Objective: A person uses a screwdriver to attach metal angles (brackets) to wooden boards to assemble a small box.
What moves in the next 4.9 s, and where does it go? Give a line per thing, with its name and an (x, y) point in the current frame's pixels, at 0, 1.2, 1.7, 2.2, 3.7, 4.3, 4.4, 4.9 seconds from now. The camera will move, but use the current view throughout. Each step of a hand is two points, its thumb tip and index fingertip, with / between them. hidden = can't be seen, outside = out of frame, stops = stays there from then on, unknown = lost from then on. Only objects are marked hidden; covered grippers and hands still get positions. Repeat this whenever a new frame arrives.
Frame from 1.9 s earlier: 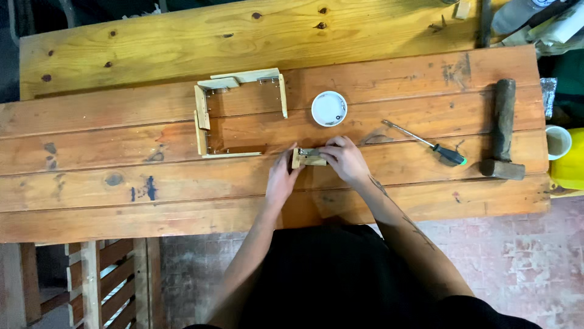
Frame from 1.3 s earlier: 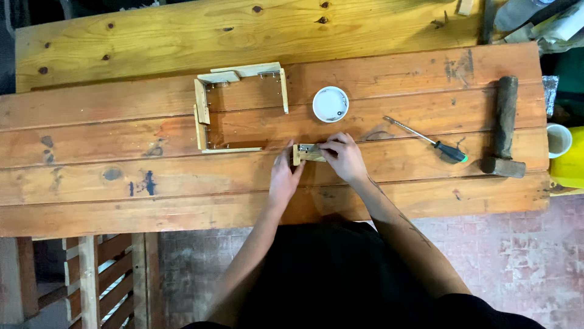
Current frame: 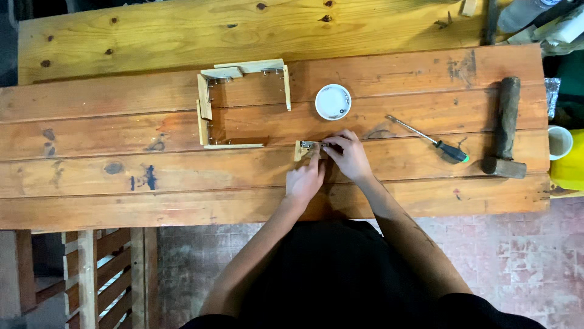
screwdriver with black and green handle: (435, 143) (435, 143) (435, 143) (435, 143) (434, 146) (336, 148) (331, 149) (321, 149)
left hand: (325, 165)/(316, 143) (328, 166)/(317, 153) (328, 164)/(315, 152) (326, 170)/(315, 154) (312, 158)/(311, 155) stops
right hand: (324, 149)/(324, 142) (337, 107)/(338, 107) (329, 144)/(324, 139) (323, 145)/(321, 142) (442, 159)/(451, 150) (327, 148)/(334, 140) (325, 149)/(331, 139) (318, 149)/(315, 133)

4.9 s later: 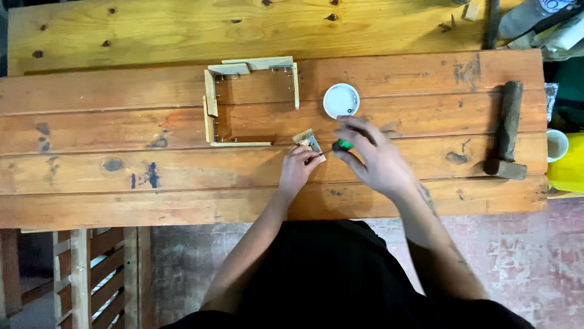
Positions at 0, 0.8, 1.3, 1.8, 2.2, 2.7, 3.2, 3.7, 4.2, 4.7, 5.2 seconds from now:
screwdriver with black and green handle: (339, 147) (327, 148) (326, 148) (317, 147) (317, 153) (319, 144) (351, 147) (374, 150) (392, 153) (382, 153) (382, 153)
right hand: (336, 148)/(334, 131) (332, 148)/(343, 146) (342, 152)/(332, 144) (326, 145)/(336, 143) (348, 152)/(345, 158) (346, 148)/(334, 150) (320, 142)/(339, 142) (325, 145)/(341, 144) (399, 160)/(401, 149) (353, 104)/(355, 103) (363, 100)/(354, 98)

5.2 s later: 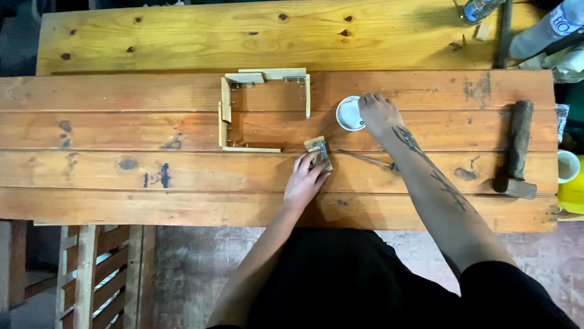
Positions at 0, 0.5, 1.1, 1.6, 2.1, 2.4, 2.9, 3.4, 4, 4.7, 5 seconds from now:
screwdriver with black and green handle: (387, 164) (387, 164) (387, 164) (387, 164) (387, 164) (387, 164) (387, 164) (398, 160) (351, 145) stops
left hand: (328, 173)/(326, 162) (328, 174)/(322, 164) (330, 173)/(321, 164) (330, 173)/(322, 165) (323, 167)/(317, 167) (323, 159)/(322, 151) (320, 156)/(320, 152) stops
right hand: (374, 113)/(365, 110) (331, 156)/(326, 154) (328, 158)/(325, 152) (327, 154)/(324, 150) (322, 154)/(328, 143) (321, 154)/(330, 144) (333, 151)/(338, 148) (407, 166)/(416, 155) (349, 146)/(355, 134) (348, 148)/(352, 139) (347, 150)/(350, 141)

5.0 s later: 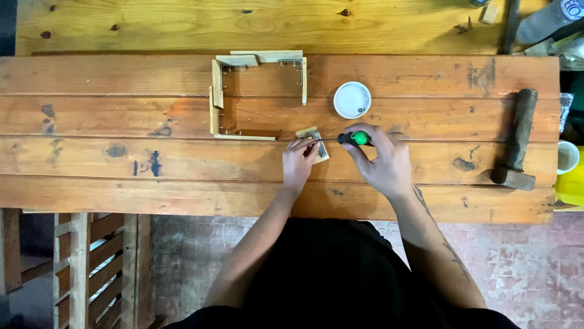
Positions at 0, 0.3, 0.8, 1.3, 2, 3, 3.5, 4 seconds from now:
screwdriver with black and green handle: (344, 139) (344, 139) (334, 135) (330, 131) (333, 126) (328, 131) (325, 133) (330, 136)
right hand: (343, 140)/(346, 132) (346, 143)/(348, 134) (333, 138)/(333, 119) (315, 130)/(347, 132) (334, 133)/(334, 116) (325, 142)/(326, 120) (321, 140)/(326, 123) (329, 147)/(343, 133)

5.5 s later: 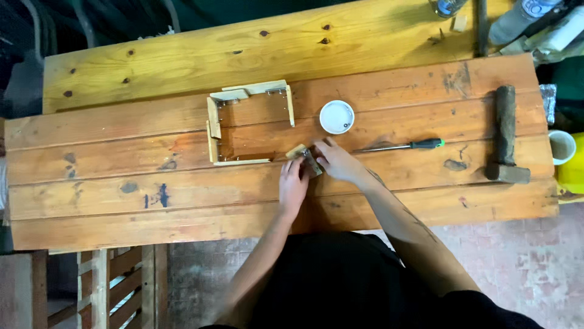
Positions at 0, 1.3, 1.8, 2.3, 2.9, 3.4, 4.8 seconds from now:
small wooden corner piece with metal bracket: (305, 158) (306, 147) (307, 153) (316, 156) (301, 155) (313, 160) (296, 142)
left hand: (308, 170)/(305, 160) (317, 177)/(311, 168) (311, 172)/(297, 157) (299, 162)/(307, 152) (300, 168)/(292, 148) (315, 183)/(304, 173) (257, 171)/(253, 158)
right hand: (319, 159)/(312, 146) (311, 157)/(310, 154) (318, 151)/(315, 129) (315, 170)/(322, 153) (336, 169)/(312, 161) (327, 169)/(318, 162) (295, 156)/(299, 153)

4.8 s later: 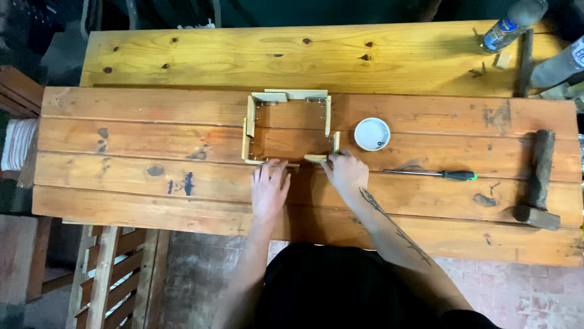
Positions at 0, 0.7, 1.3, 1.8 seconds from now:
small wooden corner piece with metal bracket: (328, 153) (318, 157) stops
right hand: (325, 166)/(329, 164) (314, 168)/(319, 162) stops

